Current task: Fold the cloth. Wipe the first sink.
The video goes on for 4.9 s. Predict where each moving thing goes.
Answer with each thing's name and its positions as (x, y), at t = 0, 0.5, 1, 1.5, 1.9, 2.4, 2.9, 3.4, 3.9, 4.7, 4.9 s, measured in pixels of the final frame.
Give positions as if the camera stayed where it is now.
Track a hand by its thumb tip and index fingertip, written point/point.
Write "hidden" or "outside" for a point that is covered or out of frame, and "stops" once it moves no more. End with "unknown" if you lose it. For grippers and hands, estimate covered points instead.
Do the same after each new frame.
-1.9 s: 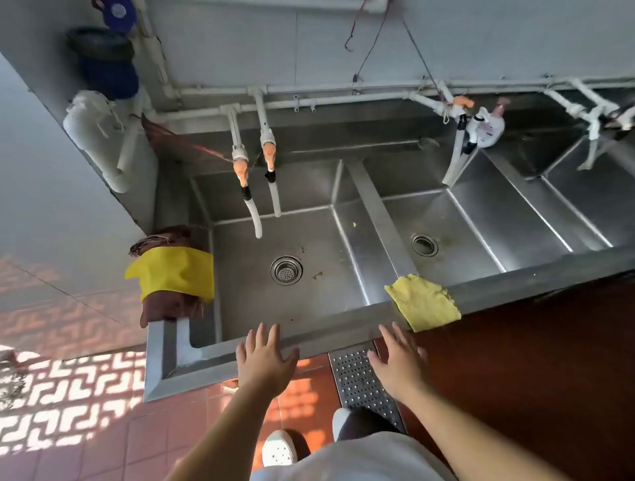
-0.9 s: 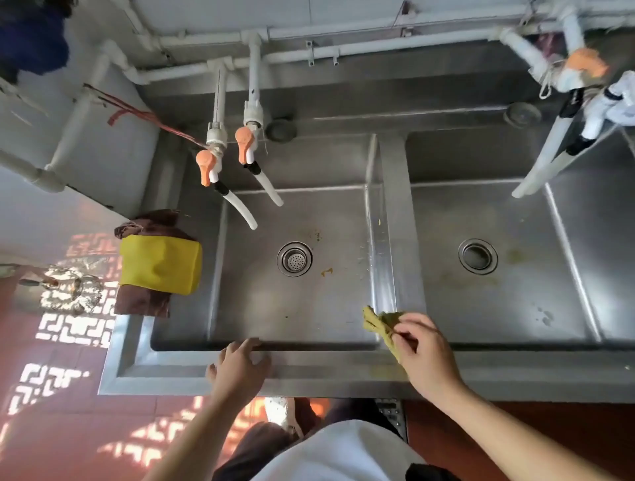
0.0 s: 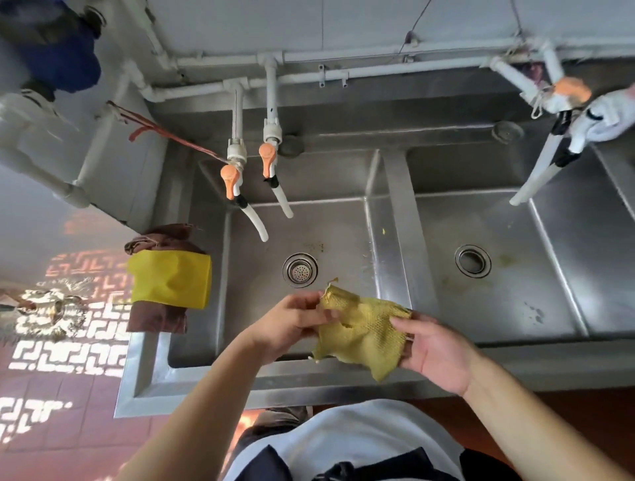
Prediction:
yellow mesh dishcloth: (361, 332) (347, 330) (333, 315) (318, 316) (322, 293) (286, 288) (261, 307) (258, 259) (241, 211) (247, 278) (248, 296)
left hand: (340, 315)/(347, 304) (325, 331)/(330, 303) (299, 299)/(303, 294) (305, 327)/(317, 304) (324, 310)/(330, 293) (298, 292)/(296, 280) (264, 305)/(263, 298) (254, 257)/(256, 256) (254, 215)/(250, 205) (260, 291)/(262, 283) (261, 312)/(264, 300)
right hand: (388, 324)/(371, 316) (372, 323)/(361, 313) (388, 307)/(369, 314) (356, 316)/(321, 285) (342, 295)/(323, 268) (296, 283)/(290, 286) (281, 292)/(289, 289) (336, 270)/(343, 246) (329, 272)/(340, 247) (331, 277)/(339, 256) (331, 285)/(337, 264)

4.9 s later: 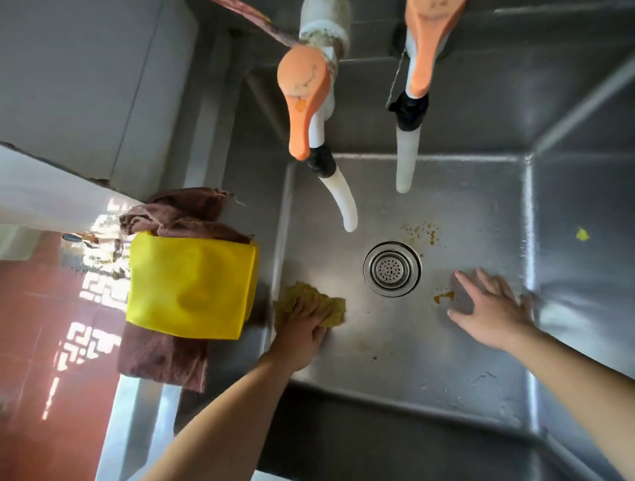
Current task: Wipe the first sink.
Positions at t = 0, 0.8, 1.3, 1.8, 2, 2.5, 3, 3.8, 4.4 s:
yellow mesh dishcloth: (309, 303) (337, 380) (319, 296) (269, 373) (293, 376) (357, 337) (283, 374) (375, 294) (406, 407)
left hand: (325, 324)/(330, 303) (320, 372)/(326, 351) (164, 457)/(145, 416) (157, 442)/(98, 440) (178, 439)/(111, 434) (210, 441)/(156, 426) (204, 456)/(156, 427) stops
right hand: (445, 309)/(457, 271) (344, 381)/(335, 364) (330, 313)/(330, 304) (279, 381)/(284, 367) (300, 385)/(306, 372) (370, 342)/(358, 332) (301, 390)/(294, 367) (394, 309)/(379, 286) (399, 406)/(381, 388)

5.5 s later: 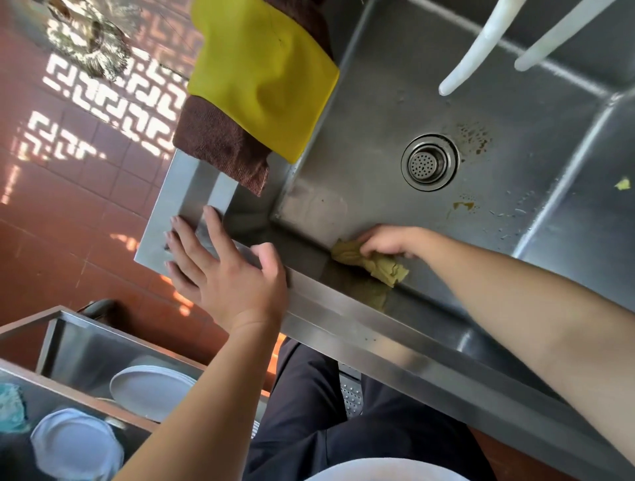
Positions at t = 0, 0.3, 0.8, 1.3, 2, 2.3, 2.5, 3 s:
yellow mesh dishcloth: (369, 262) (380, 218) (310, 171) (351, 212) (380, 181) (352, 247) (369, 222) (436, 148)
right hand: (364, 256)/(355, 251) (374, 211)/(364, 203) (314, 198)/(301, 190) (368, 229)/(351, 213) (391, 205)/(377, 202) (383, 266)/(376, 264) (397, 242)/(383, 232) (429, 176)/(415, 167)

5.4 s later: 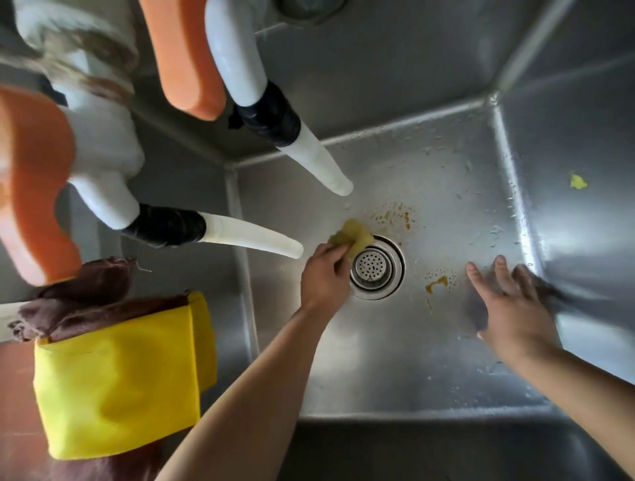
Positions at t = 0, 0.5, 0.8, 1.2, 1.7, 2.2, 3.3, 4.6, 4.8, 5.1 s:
yellow mesh dishcloth: (351, 240) (268, 182) (302, 177) (350, 169) (357, 231) (353, 136) (384, 312) (501, 266) (444, 315) (370, 286)
left hand: (344, 257)/(348, 249) (282, 193)/(274, 189) unknown
right hand: (484, 320)/(473, 258) (472, 318)/(474, 259) (491, 346)/(475, 275) (490, 329)/(473, 272) (494, 314)/(471, 256) (492, 324)/(468, 269) (475, 319)/(469, 255) (509, 302)/(513, 259) (434, 334)/(462, 306) (376, 287)/(381, 260)

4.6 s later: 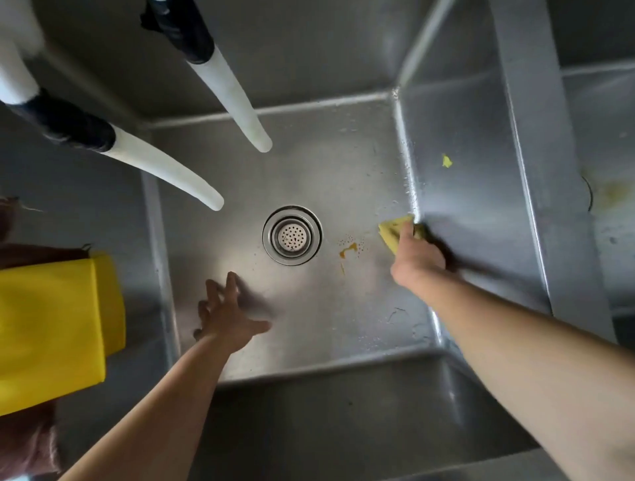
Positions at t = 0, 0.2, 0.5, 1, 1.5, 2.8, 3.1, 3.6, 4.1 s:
yellow mesh dishcloth: (398, 232) (354, 275) (292, 251) (357, 231) (276, 293) (318, 225) (281, 138) (280, 117) (382, 105)
left hand: (271, 322)/(231, 272) (264, 320)/(229, 274) (245, 321)/(232, 275) (248, 321)/(231, 275) (274, 306)/(278, 259) (325, 227)/(308, 197) (295, 156)/(261, 142) (309, 128)/(276, 112) (392, 130)/(390, 97)
right hand: (403, 261)/(407, 227) (346, 291)/(369, 267) (297, 251)/(302, 229) (338, 254)/(344, 236) (281, 300)/(261, 291) (455, 131)/(454, 78) (461, 103)/(471, 39) (481, 92)/(483, 33) (482, 95)/(483, 40)

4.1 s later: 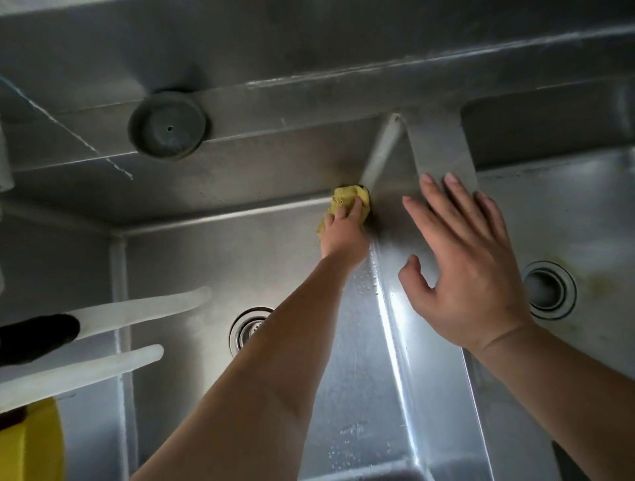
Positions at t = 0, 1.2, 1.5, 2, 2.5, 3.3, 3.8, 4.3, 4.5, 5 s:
yellow mesh dishcloth: (346, 205) (331, 346) (304, 216) (303, 218) (357, 315) (355, 444) (224, 348) (254, 443) (272, 461) (236, 439)
left hand: (357, 230)/(354, 196) (325, 346)/(339, 320) (291, 254)/(304, 227) (304, 237)/(309, 210) (354, 333)/(383, 321) (343, 470)/(368, 477) (226, 375)/(241, 370) (244, 444)/(258, 410) (258, 459)/(275, 426) (235, 439)/(241, 410)
right hand: (413, 254)/(411, 197) (411, 258)/(413, 204) (410, 257)/(411, 202) (412, 255)/(414, 201) (410, 257)/(413, 204) (416, 266)/(406, 224) (332, 424)/(337, 402) (269, 440)/(275, 431) (263, 471)/(267, 448) outside/(228, 439)

